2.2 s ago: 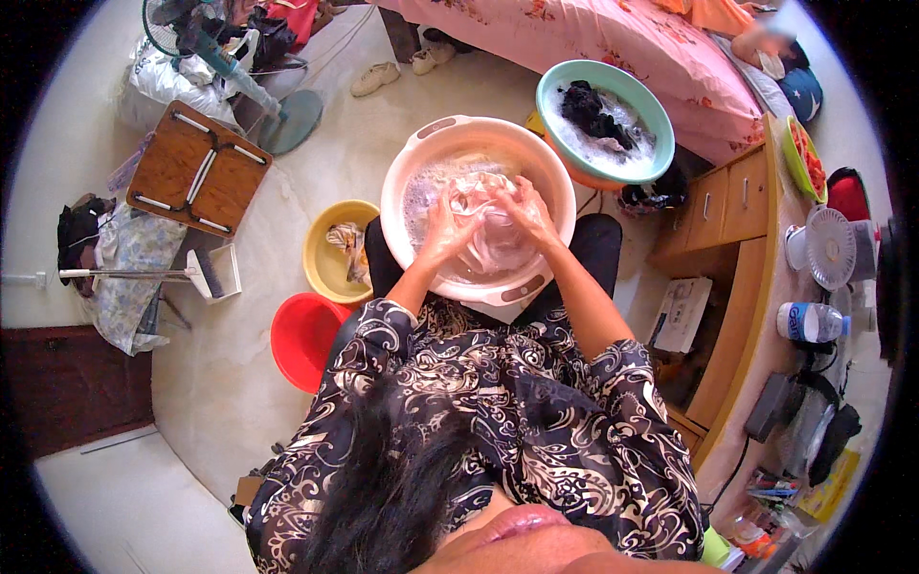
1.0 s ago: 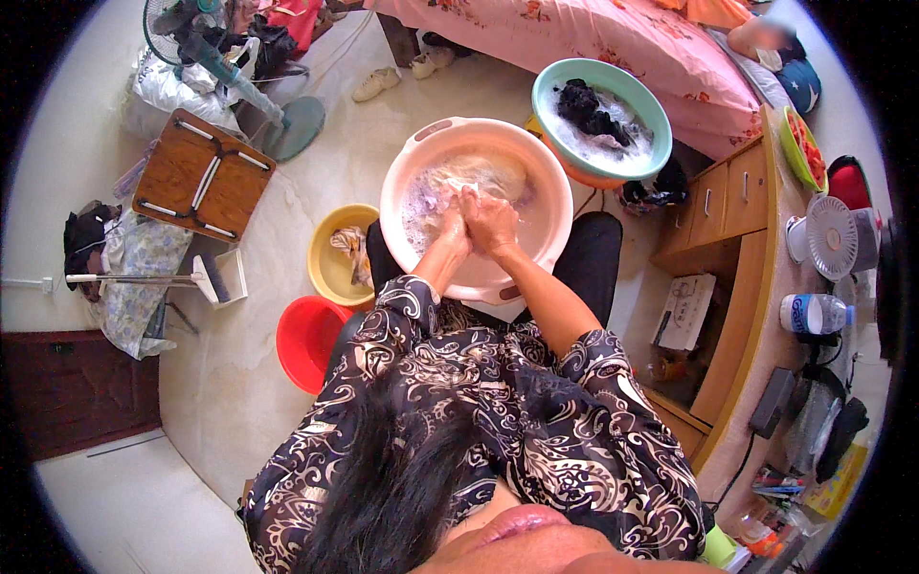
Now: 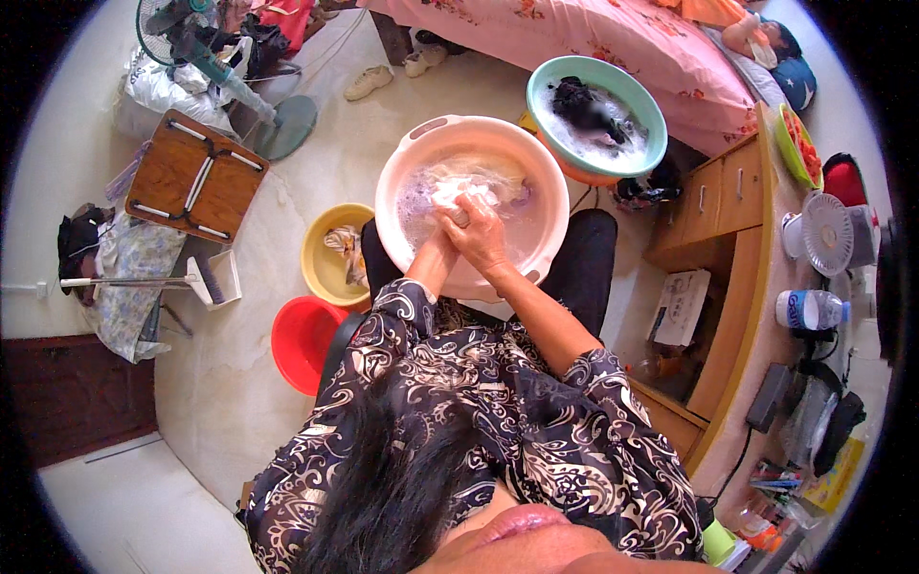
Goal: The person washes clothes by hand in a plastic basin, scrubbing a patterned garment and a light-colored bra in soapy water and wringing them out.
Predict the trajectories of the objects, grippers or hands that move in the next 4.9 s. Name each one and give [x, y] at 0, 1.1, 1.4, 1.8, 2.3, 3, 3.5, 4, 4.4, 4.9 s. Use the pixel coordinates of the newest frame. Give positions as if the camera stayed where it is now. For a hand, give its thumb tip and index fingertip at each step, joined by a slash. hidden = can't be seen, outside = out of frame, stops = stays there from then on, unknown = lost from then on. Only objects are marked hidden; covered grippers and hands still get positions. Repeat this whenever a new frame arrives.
light pink bra: [459, 198] [466, 218] [465, 211] [459, 203] [468, 200] [476, 226] [455, 211] [468, 208] [470, 203] [486, 214]
left hand: [445, 196]/[476, 205] [453, 200]/[459, 205] [445, 197]/[470, 203] [448, 197]/[477, 208] [453, 191]/[472, 198] [459, 205]/[457, 216] [452, 214]/[476, 223] [462, 188]/[481, 189] [459, 203]/[447, 191] [472, 197]/[482, 205]
right hand: [442, 216]/[456, 204] [480, 208]/[498, 188] [475, 196]/[483, 182] [445, 219]/[454, 203] [474, 181]/[480, 185] [495, 194]/[499, 194] [440, 228]/[452, 208] [456, 186]/[465, 182] [495, 191]/[497, 198] [504, 198]/[506, 196]

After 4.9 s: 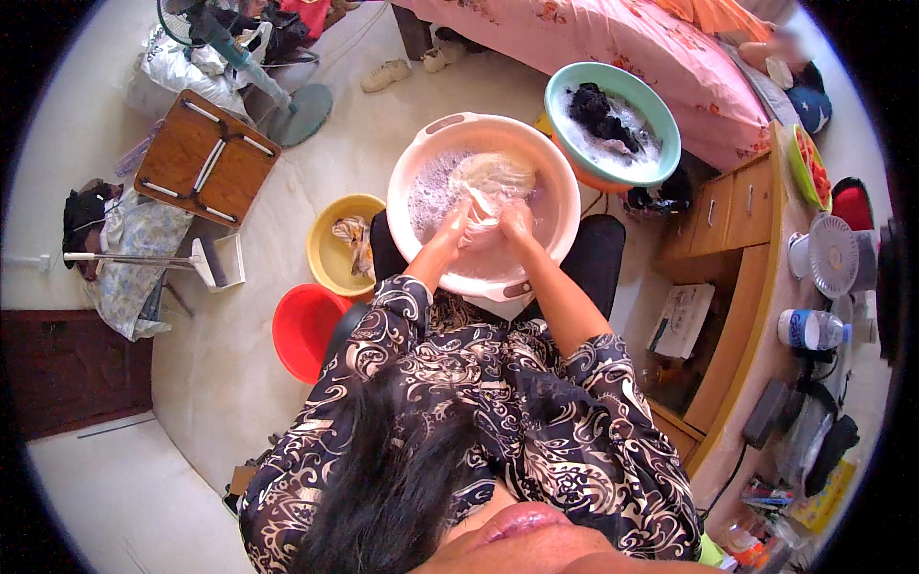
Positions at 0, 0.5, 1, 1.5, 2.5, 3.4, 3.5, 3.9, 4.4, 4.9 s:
light pink bra: [482, 215] [462, 199] [468, 202] [473, 201] [462, 207] [473, 208] [470, 209] [463, 214] [452, 209] [465, 210]
left hand: [468, 199]/[479, 206] [447, 189]/[469, 192] [457, 193]/[470, 197] [479, 222]/[451, 182] [447, 191]/[446, 188] [432, 201]/[423, 187] [425, 199]/[416, 187] [417, 203]/[407, 173] [398, 175]/[394, 161] [452, 226]/[436, 190]
right hand: [500, 200]/[502, 198] [443, 205]/[455, 192] [473, 185]/[477, 194] [485, 204]/[496, 172] [493, 210]/[494, 195] [532, 186]/[529, 177] [529, 186]/[529, 177] [493, 211]/[494, 195] [496, 264]/[501, 262] [471, 205]/[471, 188]

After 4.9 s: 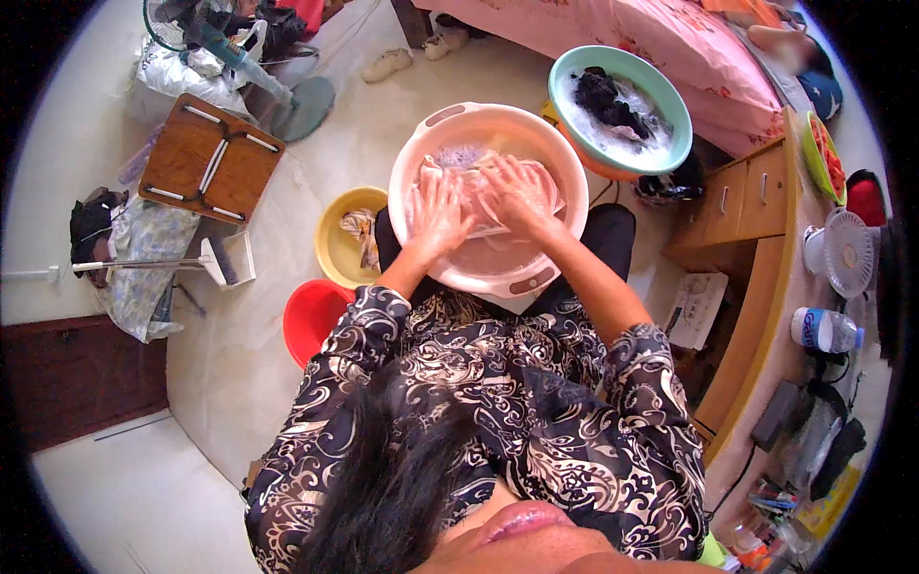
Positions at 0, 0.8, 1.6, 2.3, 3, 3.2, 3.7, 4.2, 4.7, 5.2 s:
light pink bra: [485, 198] [493, 192] [499, 181] [486, 188] [498, 199] [497, 197] [493, 190] [487, 194] [478, 190] [489, 189]
left hand: [472, 214]/[457, 176] [481, 224]/[475, 216] [498, 222]/[494, 205] [452, 173]/[493, 181] [471, 177]/[499, 178] [476, 179]/[498, 178] [481, 179]/[494, 183] [482, 189]/[485, 195] [457, 173]/[489, 169] [476, 174]/[500, 172]
right hand: [491, 194]/[492, 176] [496, 184]/[490, 175] [512, 185]/[507, 176] [463, 203]/[470, 205] [474, 178]/[476, 194] [494, 165]/[484, 184] [501, 164]/[498, 170] [504, 214]/[508, 201] [462, 216]/[459, 199] [475, 185]/[475, 175]

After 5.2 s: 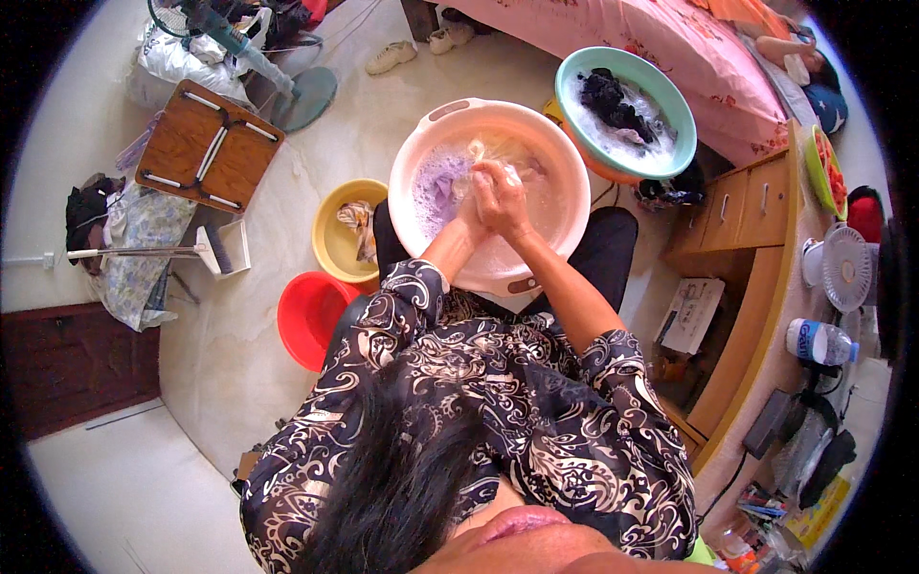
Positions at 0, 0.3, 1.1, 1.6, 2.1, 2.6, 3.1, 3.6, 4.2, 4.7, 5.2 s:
left hand: [477, 170]/[502, 168] [486, 177]/[508, 176] [503, 208]/[497, 170] [496, 199]/[485, 173] [459, 164]/[490, 169] [470, 169]/[488, 171] [488, 198]/[465, 169] [486, 195]/[472, 182] [459, 168]/[489, 169] [466, 172]/[484, 175] [492, 191]/[465, 159]
right hand: [478, 180]/[478, 170] [499, 168]/[495, 164] [509, 197]/[520, 168] [508, 192]/[522, 174] [451, 204]/[465, 204] [480, 172]/[478, 181] [504, 192]/[517, 165] [519, 190]/[531, 170] [444, 212]/[444, 195] [473, 181]/[476, 185] [518, 172]/[529, 164]

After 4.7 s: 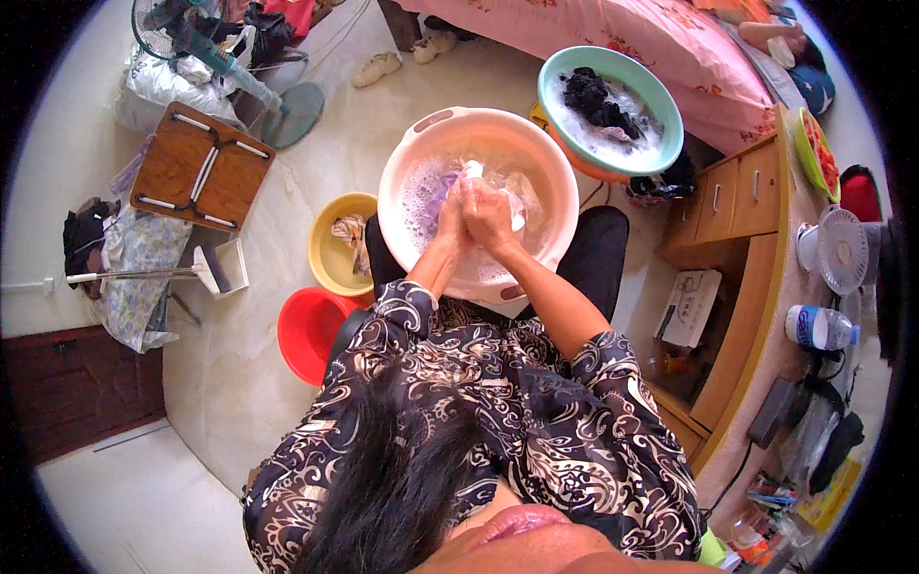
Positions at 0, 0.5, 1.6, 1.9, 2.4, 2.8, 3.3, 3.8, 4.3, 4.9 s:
light pink bra: [487, 199] [481, 180] [466, 199] [467, 198] [469, 186] [481, 187] [482, 200] [465, 199] [463, 203] [485, 191]
left hand: [454, 180]/[473, 182] [481, 198]/[452, 167] [445, 193]/[473, 199] [446, 188]/[471, 191] [455, 179]/[468, 178] [480, 203]/[461, 169] [485, 216]/[482, 196] [448, 185]/[473, 193] [447, 183]/[480, 184] [466, 184]/[487, 182]
right hand: [461, 189]/[465, 192] [505, 178]/[516, 168] [437, 224]/[441, 215] [427, 217]/[444, 214] [465, 176]/[468, 179] [503, 184]/[517, 179] [501, 198]/[506, 194] [460, 200]/[464, 199] [448, 217]/[441, 191] [476, 172]/[473, 187]

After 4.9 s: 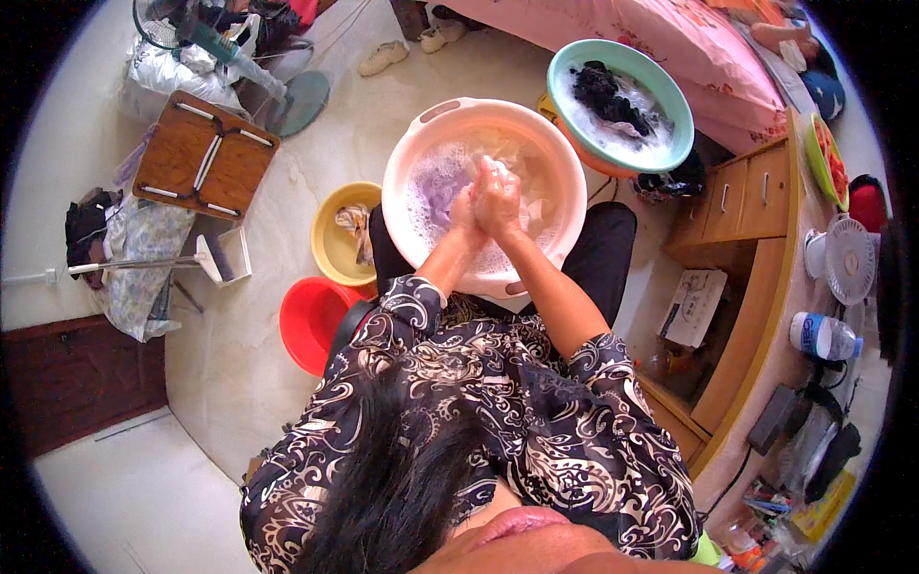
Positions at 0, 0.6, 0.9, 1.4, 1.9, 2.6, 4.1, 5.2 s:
light pink bra: [490, 184] [477, 189] [485, 186] [484, 189] [480, 200] [494, 204] [486, 190] [486, 193]
left hand: [470, 177]/[492, 175] [448, 187]/[438, 183] [486, 204]/[468, 171] [475, 190]/[464, 172] [467, 179]/[479, 189] [469, 184]/[444, 155] [453, 169]/[482, 174] [487, 197]/[477, 170]
right hand: [481, 165]/[477, 180] [523, 151]/[516, 160] [503, 180]/[516, 182] [504, 185]/[513, 182] [490, 164]/[483, 161] [520, 174]/[528, 179] [446, 191]/[459, 190] [503, 168]/[514, 159]

